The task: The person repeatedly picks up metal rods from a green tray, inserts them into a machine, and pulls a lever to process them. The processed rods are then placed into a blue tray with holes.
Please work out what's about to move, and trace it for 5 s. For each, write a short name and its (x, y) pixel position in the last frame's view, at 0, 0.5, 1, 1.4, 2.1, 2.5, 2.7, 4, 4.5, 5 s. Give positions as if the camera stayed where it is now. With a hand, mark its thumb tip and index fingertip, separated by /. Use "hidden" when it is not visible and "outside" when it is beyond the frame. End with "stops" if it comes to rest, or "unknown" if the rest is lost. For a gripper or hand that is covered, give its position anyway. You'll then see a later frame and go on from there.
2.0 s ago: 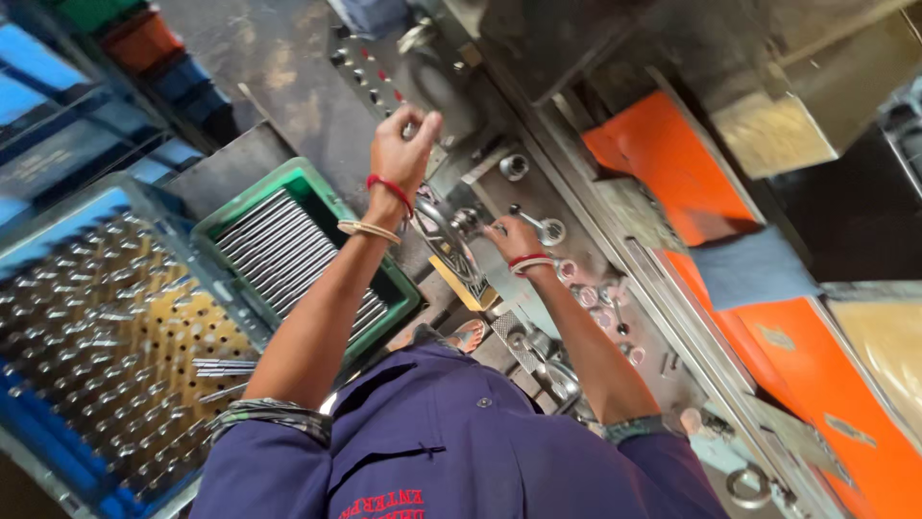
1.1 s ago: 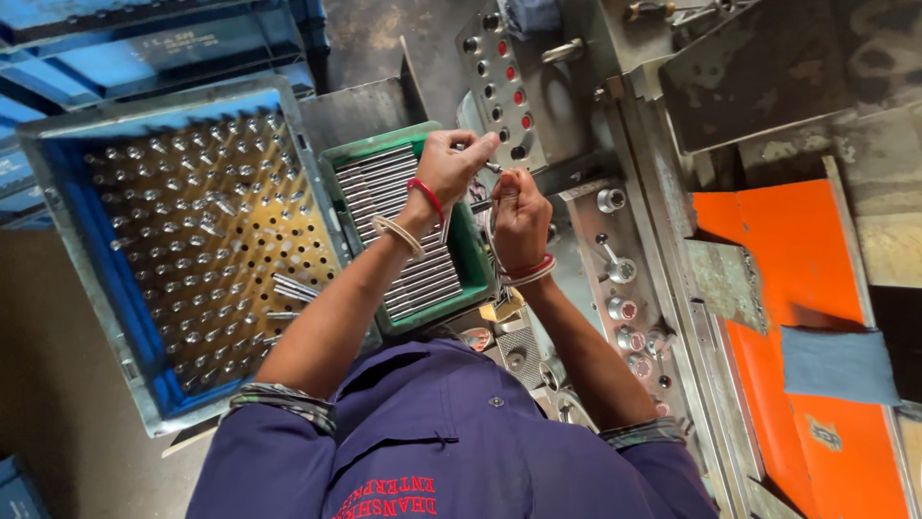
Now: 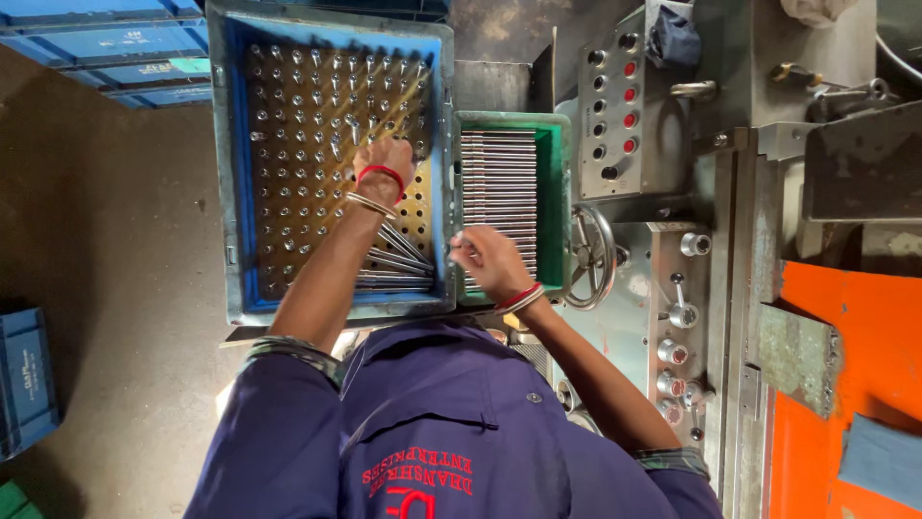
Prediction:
steel rod: (461, 248) (510, 200) (539, 258) (527, 274) (545, 301) (546, 276) (458, 220) outside hidden hidden
metal drive dog clamp: (476, 152) (473, 169) (538, 220) (560, 256) (577, 284) (585, 230) (476, 184) hidden hidden hidden
small hex key: hidden hidden hidden (572, 308) (579, 330) (613, 338) (589, 406) hidden hidden hidden
left hand: (418, 150)/(404, 151) (494, 147)/(484, 181) (550, 200)/(555, 216) (595, 261)/(575, 262) (617, 293)/(590, 308) (597, 211)/(580, 225) (488, 161)/(485, 170) outside outside outside
right hand: (453, 253)/(457, 240) (519, 233)/(519, 239) (537, 288)/(550, 296) (570, 327)/(562, 327) (580, 346)/(571, 377) (616, 350)/(595, 374) (579, 408)/(569, 415) unknown

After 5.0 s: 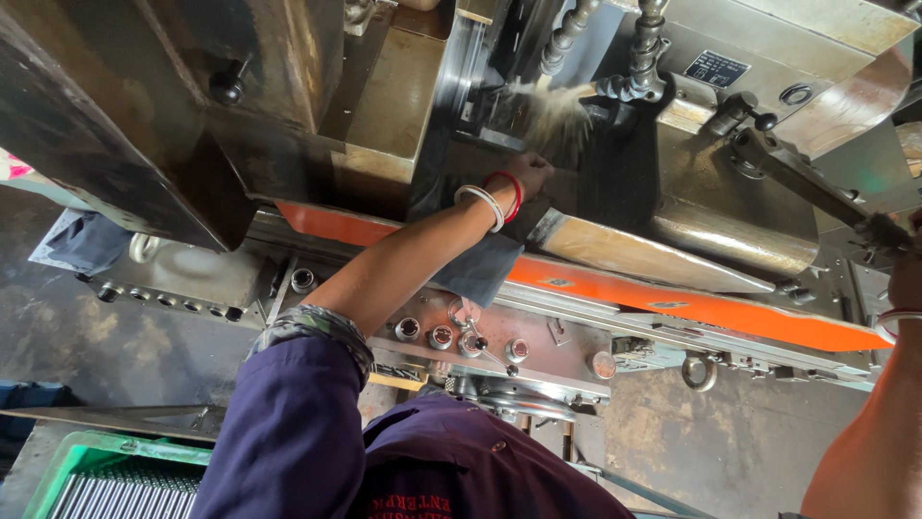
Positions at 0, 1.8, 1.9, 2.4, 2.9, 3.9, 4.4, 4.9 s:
steel rod: hidden (561, 158) (561, 150) (556, 146) (556, 144) (531, 117) (546, 94) (550, 93)
steel rod: (540, 89) (540, 89) (573, 93) (573, 90) (563, 82) (514, 103) (532, 95) (535, 97)
metal drive dog clamp: hidden (520, 88) (520, 88) (520, 86) (519, 81) (501, 104) (492, 104) (493, 111)
left hand: (569, 158)/(565, 160) (565, 63)/(565, 91) (556, 64)/(563, 83) (548, 63)/(556, 76) (534, 56)/(555, 71) (532, 85)/(540, 102) (513, 70)/(512, 69) (508, 69)/(518, 70)
right hand: (910, 218)/(908, 211) (920, 225)/(918, 244) outside/(917, 259) (921, 239)/(916, 253) (913, 237)/(914, 246) unknown

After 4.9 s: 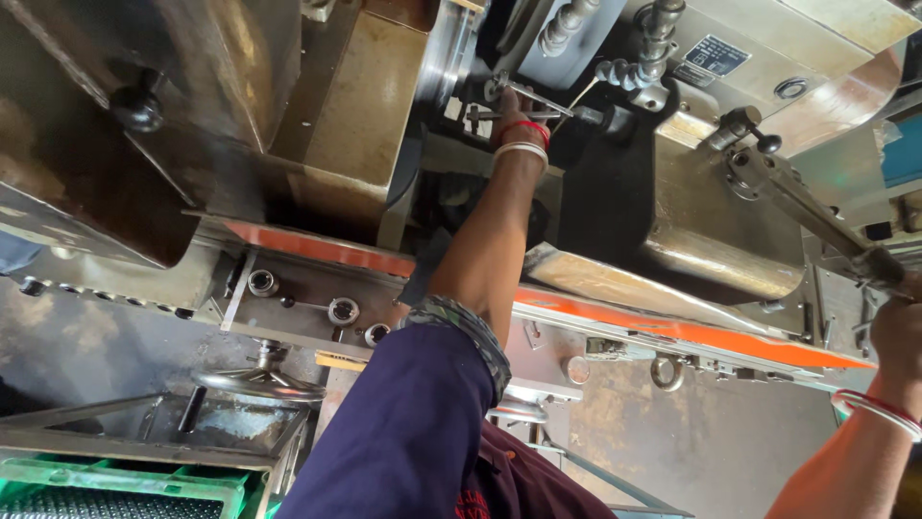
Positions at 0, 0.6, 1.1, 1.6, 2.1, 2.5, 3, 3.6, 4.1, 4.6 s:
steel rod: (527, 115) (528, 112) (521, 120) (347, 267) (106, 471) (123, 497) outside outside outside hidden
metal drive dog clamp: (477, 115) (478, 111) (471, 109) (425, 151) (50, 413) (94, 449) (62, 501) outside outside outside
small hex key: hidden hidden hidden hidden (243, 383) (133, 445) (118, 481) outside hidden hidden
long machine lever: (814, 216) (804, 223) (791, 226) (791, 226) (791, 226) (791, 226) hidden hidden hidden hidden
left hand: (496, 69)/(507, 68) (501, 70)/(502, 72) (497, 68)/(502, 69) (476, 133)/(476, 123) (58, 393)/(61, 400) (100, 417)/(114, 446) (73, 471)/(79, 496) outside outside outside
right hand: (888, 277)/(887, 297) (888, 301)/(880, 334) (899, 313)/outside (314, 386)/(309, 362) (229, 393)/(241, 385) (142, 440)/(147, 454) (135, 464)/(146, 492) outside outside outside

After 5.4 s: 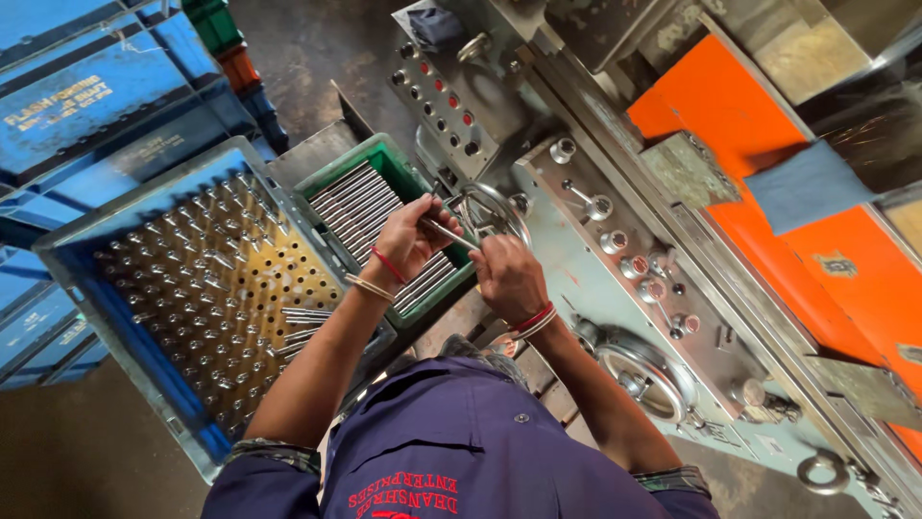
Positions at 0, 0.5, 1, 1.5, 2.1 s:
steel rod: (451, 235) (430, 243) (416, 282) (411, 274) (446, 237)
metal drive dog clamp: (429, 213) (442, 221) (448, 229) (446, 228) (450, 181)
left hand: (429, 191)/(441, 201) (472, 209)/(462, 224) (466, 217)/(459, 242) (468, 220)/(461, 246) (449, 150)/(454, 165)
right hand: (470, 257)/(484, 257) (491, 257)/(489, 260) (480, 266)/(479, 249) (471, 270)/(482, 267) (523, 234)/(540, 264)

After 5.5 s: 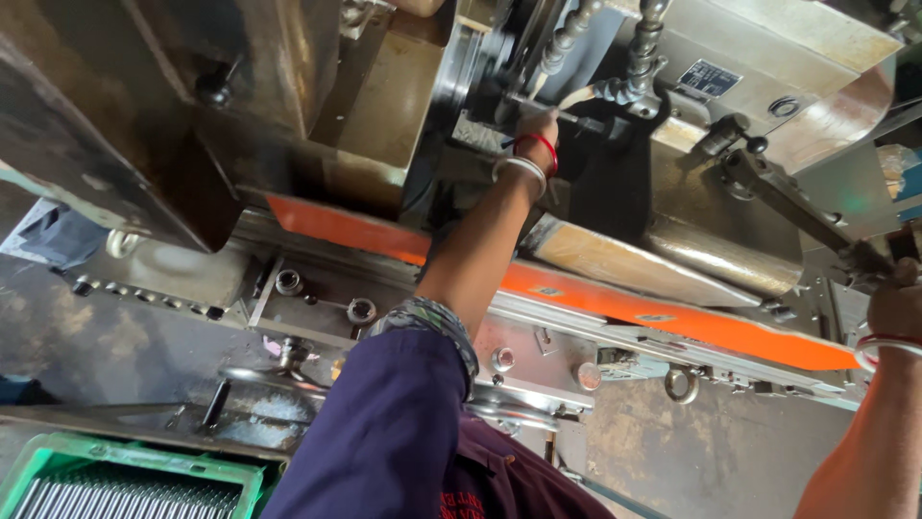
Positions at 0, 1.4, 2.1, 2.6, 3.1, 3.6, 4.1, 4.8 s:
steel rod: (555, 114) (558, 108) (530, 122) (512, 119) (527, 112) (526, 116) (512, 127) (119, 426)
steel rod: (545, 161) (546, 155) (555, 153) (526, 120) (543, 103) (548, 105) hidden hidden
metal drive dog clamp: (511, 101) (517, 95) (506, 114) (490, 111) (488, 111) (489, 110) (521, 102) (104, 377)
left hand: (557, 94)/(562, 114) (543, 63)/(556, 80) (536, 70)/(542, 91) (529, 88)/(525, 110) (505, 69)/(510, 73) (514, 79)/(518, 83) (554, 127)/(549, 123) (96, 347)/(117, 375)
right hand: (906, 251)/(905, 274) (910, 265)/(903, 288) (873, 295)/(871, 306) (878, 269)/(882, 278) unknown

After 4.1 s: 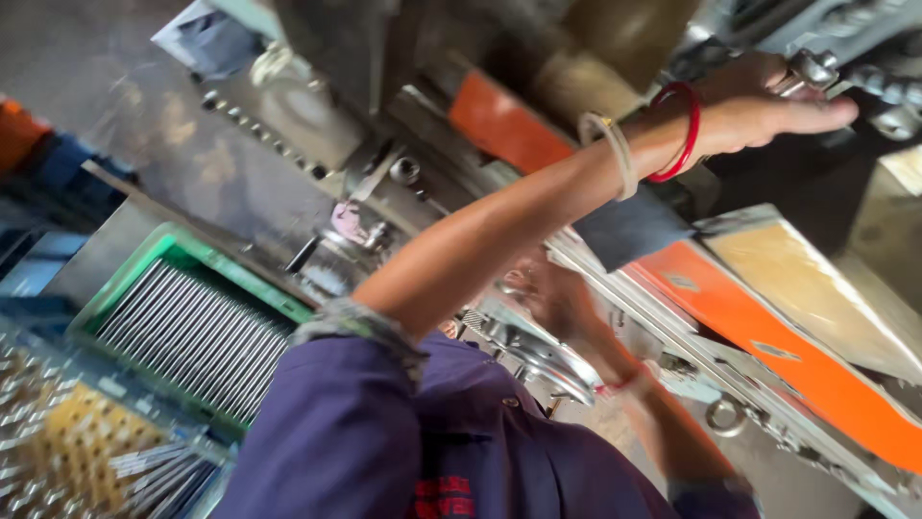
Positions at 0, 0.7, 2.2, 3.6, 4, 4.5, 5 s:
steel rod: (771, 98) (248, 250) outside hidden hidden hidden hidden
steel rod: hidden hidden (127, 486) (202, 384) (179, 422) (189, 467) (233, 389)
metal drive dog clamp: (810, 72) (236, 204) hidden (189, 349) (179, 387) (197, 404) (209, 344)
small hex key: hidden (298, 218) hidden hidden (234, 413) (224, 431) hidden
left hand: (842, 116)/(814, 108) (256, 170)/(262, 203) outside (167, 334)/(203, 332) (201, 370)/(212, 372) (211, 387)/(230, 405) (188, 321)/(201, 339)
right hand: (524, 296)/(530, 269) (298, 213)/(307, 236) (157, 488)/(142, 472) (207, 423)/(229, 413) (238, 421)/(253, 412) (236, 448)/(263, 449) (360, 400)/(381, 426)

